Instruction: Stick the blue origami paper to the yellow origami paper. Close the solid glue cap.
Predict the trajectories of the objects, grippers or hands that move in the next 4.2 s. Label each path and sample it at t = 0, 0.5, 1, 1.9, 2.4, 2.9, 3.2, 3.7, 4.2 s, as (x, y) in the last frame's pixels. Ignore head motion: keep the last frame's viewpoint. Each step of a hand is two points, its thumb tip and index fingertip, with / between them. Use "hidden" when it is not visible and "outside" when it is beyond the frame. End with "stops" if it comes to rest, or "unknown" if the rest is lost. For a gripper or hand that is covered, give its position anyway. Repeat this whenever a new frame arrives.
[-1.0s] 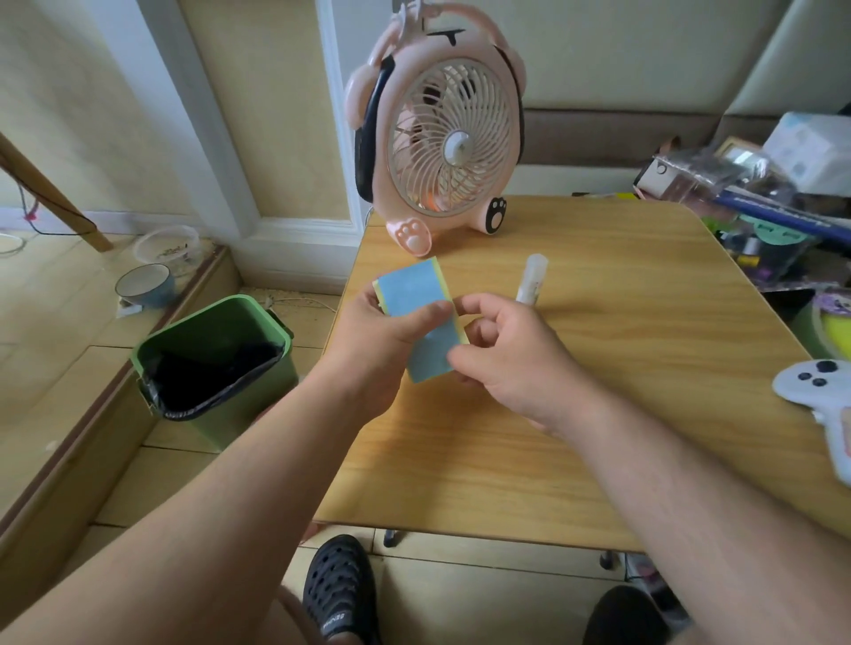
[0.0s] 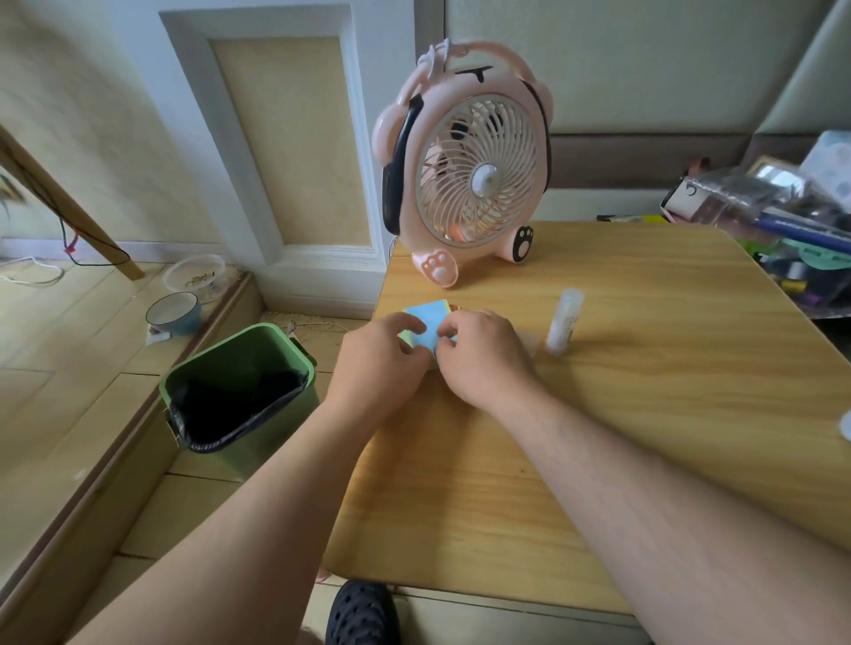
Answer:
stack of colored origami paper with blue top sheet: (427, 326) (432, 328) (469, 311) stops
translucent white glue stick: (564, 322) (564, 322) (564, 322) (559, 282) (546, 264) (542, 262) (562, 275) (574, 296) (573, 294)
clear glue stick cap: (528, 346) hidden hidden hidden hidden hidden hidden (501, 262) (518, 262)
left hand: (416, 347)/(423, 324) (433, 339)/(437, 333) (533, 339)/(523, 305) (586, 262)/(588, 283) (555, 238)/(578, 257) (574, 254)/(584, 260) (580, 256)/(587, 275) (485, 235)/(501, 240) (515, 252)/(515, 245)
right hand: (446, 333)/(437, 328) (452, 341)/(434, 317) (570, 342)/(589, 306) (600, 280)/(557, 298) (557, 296)/(586, 287) (575, 293)/(605, 293) (586, 306)/(588, 298) (592, 330)/(610, 318) (584, 326)/(614, 311)

